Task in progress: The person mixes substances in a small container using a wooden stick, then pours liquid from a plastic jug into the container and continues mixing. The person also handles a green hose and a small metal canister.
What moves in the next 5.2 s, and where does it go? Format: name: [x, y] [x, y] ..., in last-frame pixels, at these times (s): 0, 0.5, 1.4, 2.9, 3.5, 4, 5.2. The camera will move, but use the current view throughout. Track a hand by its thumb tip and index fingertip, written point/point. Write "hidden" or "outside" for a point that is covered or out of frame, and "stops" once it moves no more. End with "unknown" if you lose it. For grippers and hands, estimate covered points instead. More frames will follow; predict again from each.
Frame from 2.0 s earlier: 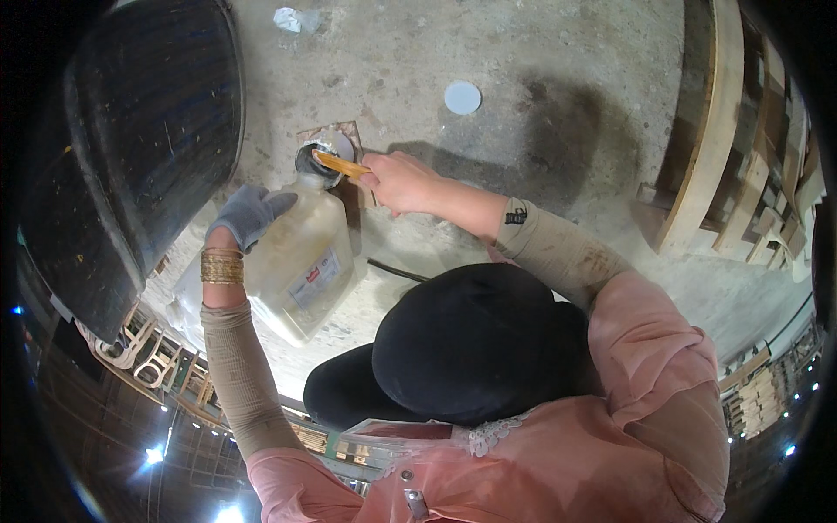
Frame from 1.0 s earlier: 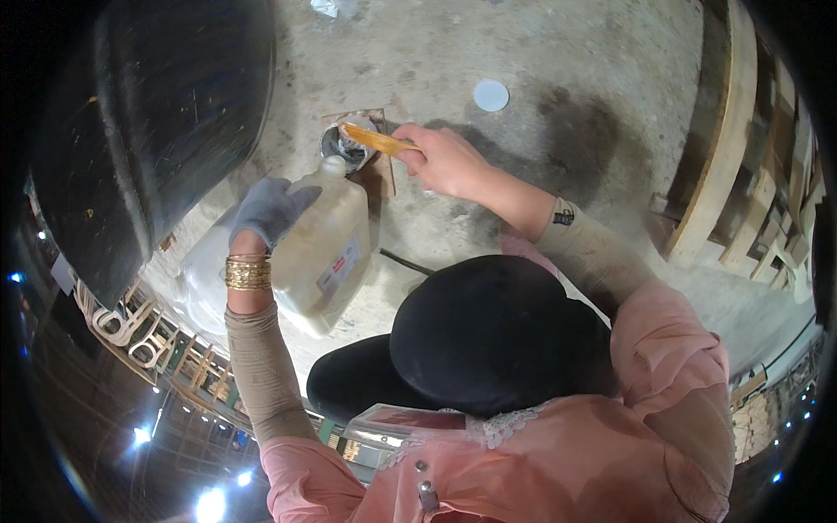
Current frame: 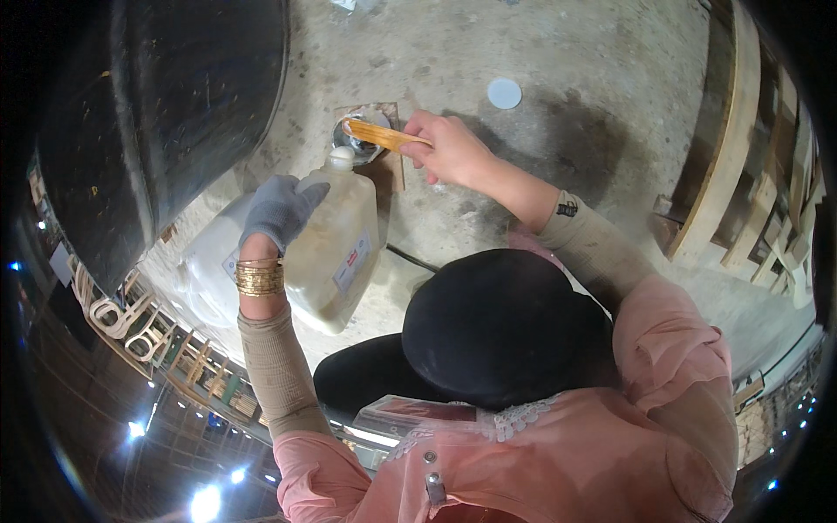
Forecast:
plastic jug of yellowish liquid: [330, 246] [330, 239] [330, 242] [333, 258] [332, 259] [330, 261] [327, 321]
flat orange wooden stirring stick: [385, 136] [382, 135] [384, 130] [375, 149] [374, 153] [366, 153] [372, 108]
left hand: [326, 186]/[304, 204] [322, 178]/[299, 194] [322, 183]/[300, 196] [323, 200]/[301, 214] [320, 202]/[302, 220] [314, 212]/[297, 228] [309, 350]/[306, 351]
right hand: [406, 147]/[412, 143] [403, 146]/[407, 141] [404, 140]/[408, 135] [385, 157]/[389, 157] [387, 161]/[391, 160] [384, 165]/[389, 162] [357, 120]/[364, 109]

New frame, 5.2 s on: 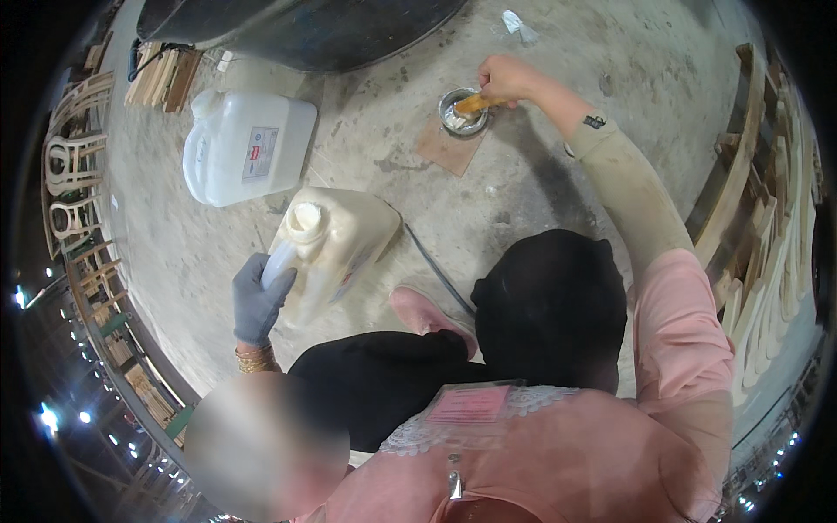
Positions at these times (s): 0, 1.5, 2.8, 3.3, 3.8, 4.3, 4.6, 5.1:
plastic jug of yellowish liquid: [332, 248] [342, 241] [298, 259] [201, 207] [205, 123] stops
translucent white plastic jug: [249, 146] [249, 146] [249, 146] [249, 146] [249, 146] [248, 139] [259, 148] [318, 192]
flat orange wooden stirring stick: [476, 103] hidden [497, 99] stops
white round jug cap: hidden [303, 252] [232, 243] [153, 181] [170, 92] stops
white round jug cap: [205, 105] [205, 105] [205, 105] [205, 105] [200, 105] [205, 98] [325, 79] [567, 118]
left hand: [291, 269]/[281, 273] [302, 275]/[299, 264] [247, 280]/[245, 269] [169, 212]/[167, 210] [171, 131]/[166, 122] [213, 137]/[208, 137] [231, 161]/[222, 157] [283, 194]/[273, 182]
right hand: [482, 95]/[488, 94] [321, 258]/[303, 220] [439, 187]/[412, 130] [584, 196]/[591, 171] [196, 97]/[230, 77] [201, 105]/[233, 75] [218, 125]/[236, 90] [562, 129]/[577, 108]

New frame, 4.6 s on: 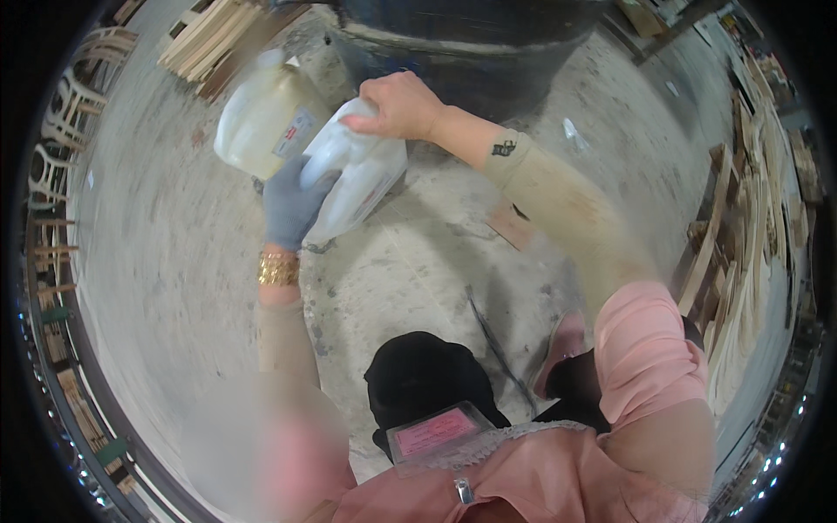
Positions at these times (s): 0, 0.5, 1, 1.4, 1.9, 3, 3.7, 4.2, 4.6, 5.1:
translucent white plastic jug: [356, 173] [416, 239] [461, 255] [473, 248] [484, 250] [483, 232] [482, 227] stops
flat orange wooden stirring stick: [548, 190] [548, 190] [543, 188] [553, 207] [560, 222] [559, 193] stops
white round jug cap: [470, 135] [603, 212] [605, 229] [606, 241] stops
left hand: [338, 172]/[315, 164] [425, 228]/[400, 213] [507, 240]/[473, 226] [523, 236]/[489, 223] [536, 240]/[508, 220] [551, 199]/[530, 182] [550, 194]/[529, 177] stops
right hand: [345, 124]/[371, 100] [599, 220]/[608, 205] [572, 200]/[564, 182] [577, 228]/[574, 210] [583, 238]/[572, 228] [574, 215]/[566, 213] stops

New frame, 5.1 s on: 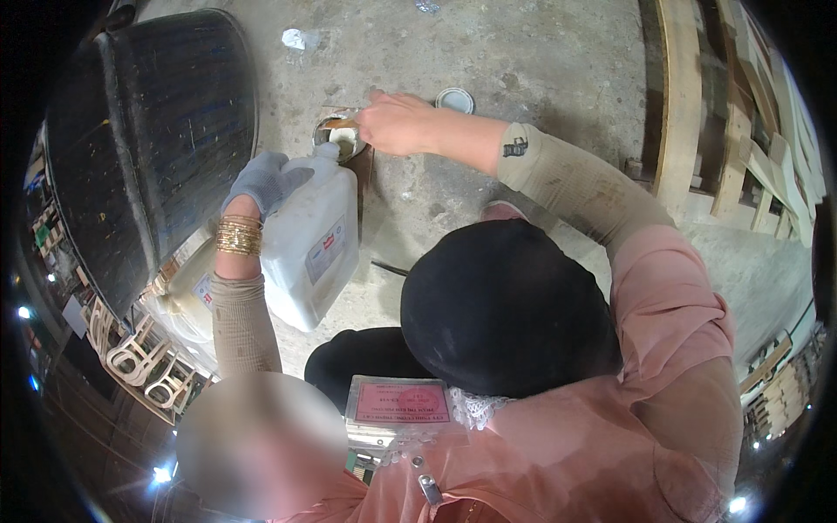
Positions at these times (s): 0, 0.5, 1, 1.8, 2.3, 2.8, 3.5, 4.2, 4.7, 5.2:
translucent white plastic jug: [310, 238] [313, 244] [317, 248] [311, 251] [306, 265] [281, 294] [232, 278] [222, 303] stops
flat orange wooden stirring stick: [341, 124] [355, 129] [346, 140] [342, 152] [349, 145] [354, 141] [375, 164] [371, 150] [407, 152] [416, 150]
left hand: [307, 173]/[289, 175] [306, 181]/[289, 184] [308, 192]/[292, 198] [295, 201]/[279, 206] [284, 239]/[270, 239] [234, 312]/[239, 318] [205, 304]/[199, 304] [211, 308]/[185, 309] [234, 293]/[212, 286] [355, 205]/[347, 178]
right hand: [364, 131]/[368, 129] [383, 137]/[369, 129] [386, 158]/[363, 140] [383, 178]/[355, 155] [390, 158]/[360, 143] [397, 159]/[372, 141] [412, 182]/[391, 159] [414, 160]/[397, 140] [456, 171]/[434, 149] [462, 164]/[437, 148]

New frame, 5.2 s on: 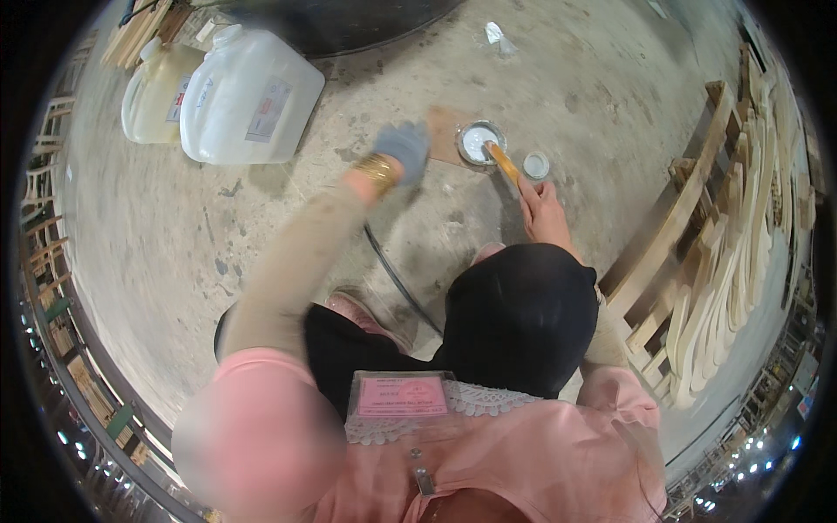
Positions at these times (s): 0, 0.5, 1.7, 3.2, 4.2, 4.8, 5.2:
flat orange wooden stirring stick: [505, 165] [535, 163] [636, 142] [550, 156] hidden hidden hidden
left hand: [412, 159]/[422, 136] [425, 170]/[427, 145] [508, 37]/outside [440, 142]/[418, 135] unknown
right hand: [525, 199]/[521, 176] [568, 186]/[554, 168] [645, 153]/[622, 135] [535, 168]/[529, 167] unknown

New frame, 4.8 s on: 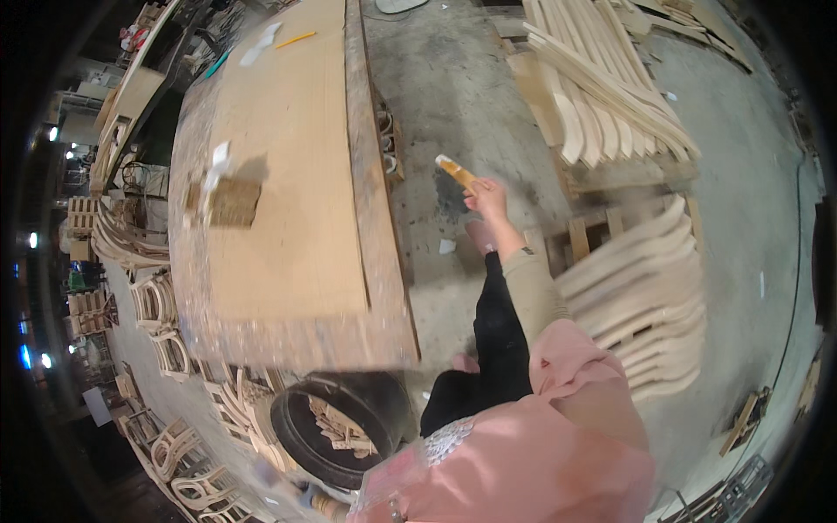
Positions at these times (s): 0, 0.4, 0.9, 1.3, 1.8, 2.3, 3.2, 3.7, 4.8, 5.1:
flat orange wooden stirring stick: [458, 173] [412, 130] hidden hidden hidden hidden hidden hidden hidden hidden
small metal mixing can: hidden hidden hidden hidden hidden hidden [274, 403] [258, 368] hidden hidden
small brown board: hidden hidden hidden hidden hidden hidden [301, 422] [277, 399] hidden hidden
thin dark mixing stick: hidden hidden hidden hidden [393, 115] [429, 93] [462, 200] [479, 266] [469, 253] [490, 251]
left hand: [295, 463]/[300, 473] [288, 379]/[291, 397] [281, 352]/[282, 372] [279, 333]/[279, 354] [275, 318]/[274, 341] [284, 392]/[289, 414] [309, 441]/[305, 433] [372, 420]/[365, 419] [444, 250]/[441, 253] [439, 255]/[439, 257]
right hand: [473, 181]/[470, 180] [415, 129]/[416, 131] [405, 138]/[408, 144] [391, 113]/[392, 108] [399, 112]/[399, 112] [452, 92]/[451, 93] [529, 195]/[526, 197] [496, 280]/[495, 280] [480, 254]/[485, 255] [491, 253]/[494, 256]

